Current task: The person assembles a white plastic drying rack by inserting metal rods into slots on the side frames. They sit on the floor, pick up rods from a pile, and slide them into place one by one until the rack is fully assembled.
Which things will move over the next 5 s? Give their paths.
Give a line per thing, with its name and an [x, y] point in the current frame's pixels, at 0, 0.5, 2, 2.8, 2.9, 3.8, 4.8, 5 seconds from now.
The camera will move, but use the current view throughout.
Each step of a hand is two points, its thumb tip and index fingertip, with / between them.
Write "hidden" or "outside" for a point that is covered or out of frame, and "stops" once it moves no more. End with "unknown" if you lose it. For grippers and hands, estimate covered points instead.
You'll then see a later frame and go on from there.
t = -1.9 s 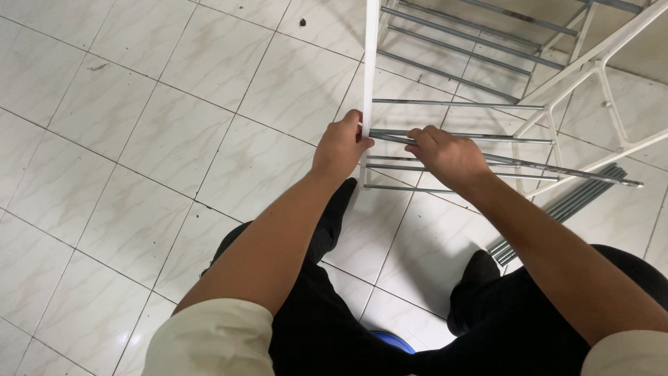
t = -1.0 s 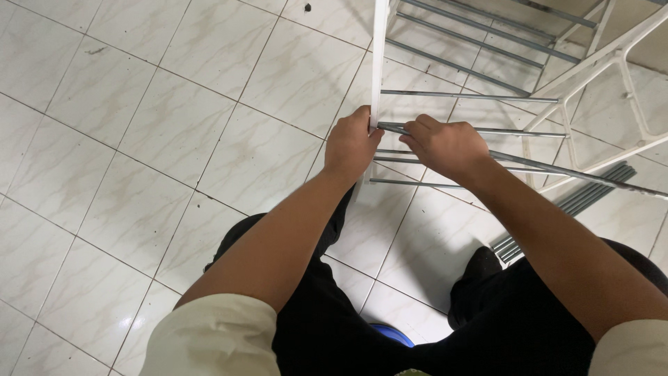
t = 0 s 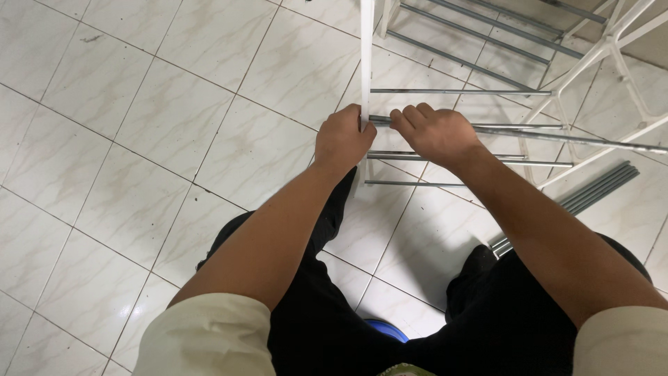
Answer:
white plastic rack with metal rods: [478, 113] [477, 117] [480, 121] [464, 124] [461, 125] [491, 139] [558, 133] [562, 131]
gray metal rod with dark worn patches: [519, 134] [511, 142] [512, 152] [481, 131] [479, 133] [492, 155] [506, 142] [501, 138]
left hand: [371, 126]/[360, 124] [364, 130]/[358, 104] [367, 132]/[365, 115] [352, 120]/[338, 116] [348, 119]/[333, 116] [531, 170]/[539, 161] [601, 168]/[571, 164] [597, 169]/[571, 164]
right hand: [397, 126]/[401, 114] [389, 126]/[392, 132] [378, 133]/[387, 136] outside outside [618, 143]/[621, 152] [638, 154]/[622, 171] [641, 154]/[624, 172]

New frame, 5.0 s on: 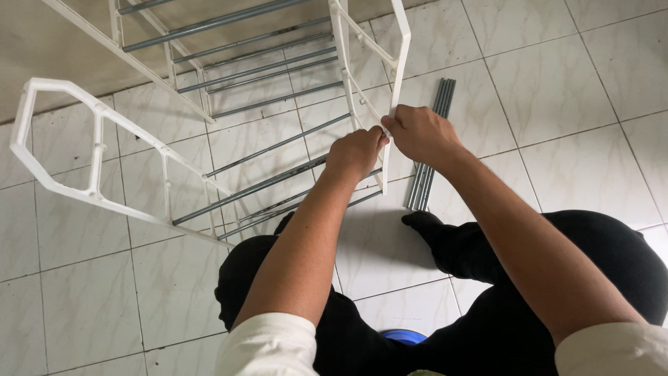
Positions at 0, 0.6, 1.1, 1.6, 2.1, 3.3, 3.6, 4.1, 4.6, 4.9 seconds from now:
white plastic rack with metal rods: [287, 159] [293, 161] [294, 164] [293, 160] [307, 146] [310, 165] stops
gray metal rod with dark worn patches: [280, 178] [301, 178] [299, 180] [297, 182] [311, 170] [322, 192] stops
plain gray metal rod: hidden hidden hidden hidden hidden hidden [438, 149] [447, 146] [456, 145] [450, 148]
left hand: [387, 139]/[375, 143] [349, 159]/[332, 163] [348, 162]/[332, 167] [350, 166]/[335, 167] [363, 160]/[350, 159] [431, 214]/[425, 203] [410, 218]/[407, 214] [402, 221]/[398, 217] stops
right hand: [386, 119]/[396, 133] [400, 110]/[409, 124] [374, 139]/[400, 158] [385, 143]/[396, 161] [394, 138]/[406, 153] [422, 197]/[430, 195] [414, 216]/[421, 212] [414, 217]/[426, 217] [418, 210]/[427, 212] [416, 215]/[424, 217]

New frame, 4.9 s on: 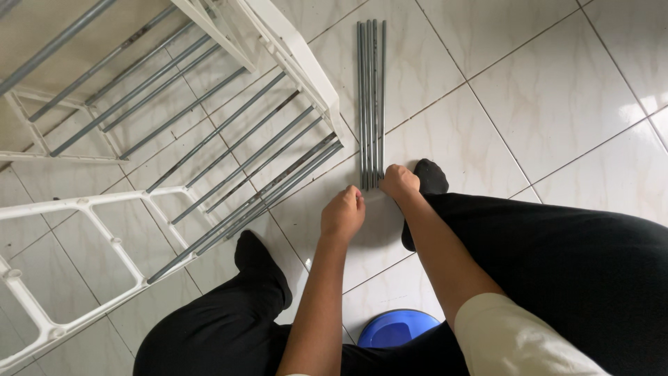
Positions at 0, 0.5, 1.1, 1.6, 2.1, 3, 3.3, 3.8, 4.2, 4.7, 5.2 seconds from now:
white plastic rack with metal rods: [228, 184] [228, 184] [228, 184] [228, 184] [226, 187] [227, 189] [242, 190] [245, 183] [242, 194] stops
plain gray metal rod: [383, 101] [370, 105] [375, 230] [294, 218] [178, 176] [226, 197] [245, 217] [209, 247] [134, 255] [216, 205] [210, 221]
left hand: [361, 199]/[357, 196] [373, 185]/[362, 170] [339, 179]/[338, 185] [127, 234]/[128, 219] [171, 261]/[141, 240] [181, 259]/[162, 259] [155, 276]/[129, 274] [155, 272]/[147, 266] [147, 285]/[140, 279] [157, 276]/[146, 275] [152, 276]/[137, 269]
right hand: [380, 180]/[390, 178] [364, 169]/[364, 182] [397, 190]/[402, 151] [350, 212]/[375, 187] [208, 184]/[216, 160] [252, 187]/[270, 175] [270, 205]/[285, 191] [212, 232]/[234, 214] [145, 242]/[158, 226] [226, 200]/[233, 190] [211, 219]/[216, 200]

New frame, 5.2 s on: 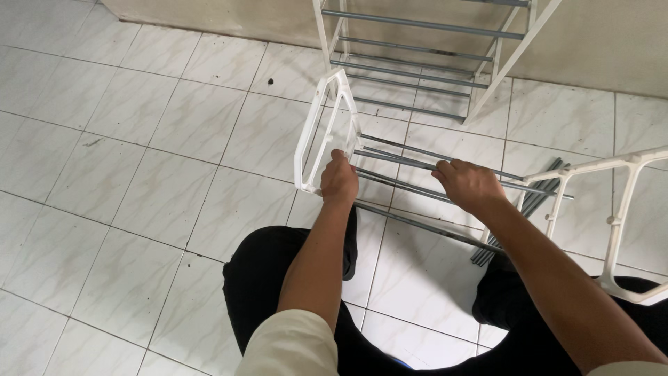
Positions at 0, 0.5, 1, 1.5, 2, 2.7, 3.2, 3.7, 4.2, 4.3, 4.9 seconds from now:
plain gray metal rod: [462, 174] [447, 178] [450, 173] [468, 181] [465, 180] [472, 175] [470, 181] [472, 181] [469, 189] stops
right hand: [434, 174]/[444, 168] [423, 180]/[435, 176] [420, 172]/[432, 171] [431, 178]/[444, 178] [427, 175]/[440, 176] [428, 175]/[430, 163] [419, 179]/[426, 170] [412, 168]/[426, 182] [408, 177]/[421, 184] [405, 171]/[412, 183] [402, 172]/[411, 177]

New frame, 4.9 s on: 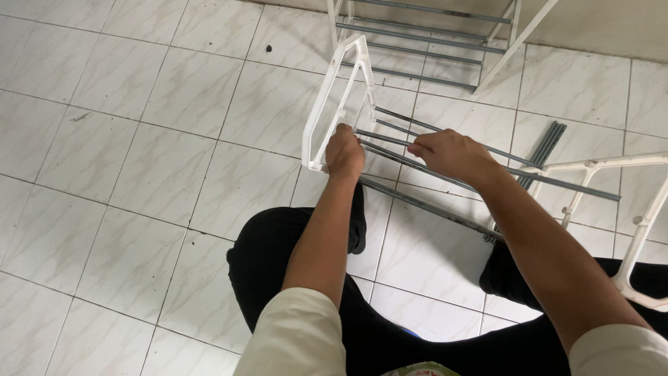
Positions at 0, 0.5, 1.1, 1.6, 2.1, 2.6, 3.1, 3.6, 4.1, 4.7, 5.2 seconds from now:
white plastic rack with metal rods: [443, 167] [440, 165] [435, 160] [435, 161] [436, 158] [436, 154] [432, 152] [426, 149] [422, 140] stops
plain gray metal rod: [485, 164] [489, 158] [487, 151] [480, 155] [485, 144] [480, 146] [475, 141] [435, 143] [423, 136] [418, 140] [418, 141]
left hand: [351, 140]/[349, 132] [352, 144]/[348, 135] [348, 142]/[342, 131] [347, 140]/[342, 132] [346, 142]/[341, 134] [347, 140]/[342, 135] [348, 142]/[341, 132] [335, 139]/[324, 131] [431, 155]/[445, 125] [453, 143]/[440, 142] [453, 144]/[440, 143]
right hand: [412, 148]/[421, 153] [405, 147]/[417, 146] [394, 144]/[406, 136] [391, 138]/[400, 147] [391, 139]/[401, 143] [381, 141]/[396, 138] [381, 137]/[396, 131] [530, 144]/[569, 139] [527, 150]/[531, 144] [532, 152]/[532, 139] [533, 151]/[532, 136]

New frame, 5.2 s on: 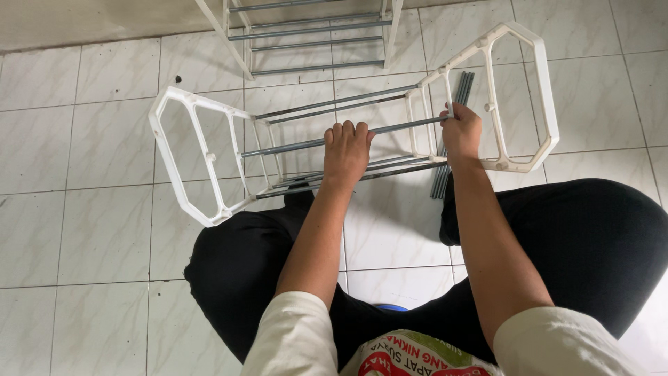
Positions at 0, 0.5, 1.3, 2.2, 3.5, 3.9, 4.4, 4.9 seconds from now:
white plastic rack with metal rods: [348, 140] [348, 136] [344, 137] [332, 126] [339, 131] stops
plain gray metal rod: [345, 137] [346, 133] [345, 132] [338, 121] [352, 114] stops
left hand: [372, 133]/[362, 135] [373, 132]/[362, 134] [376, 129]/[363, 131] [370, 118]/[369, 118] [386, 150]/[392, 146] [441, 173]/[443, 172] [429, 194]/[429, 197] [426, 209]/[421, 201]
right hand: [449, 118]/[445, 104] [447, 112]/[447, 106] [428, 113]/[446, 127] [397, 125]/[433, 100] [413, 159]/[406, 155] [465, 183]/[459, 180] [443, 207]/[450, 210] [439, 197]/[443, 206]

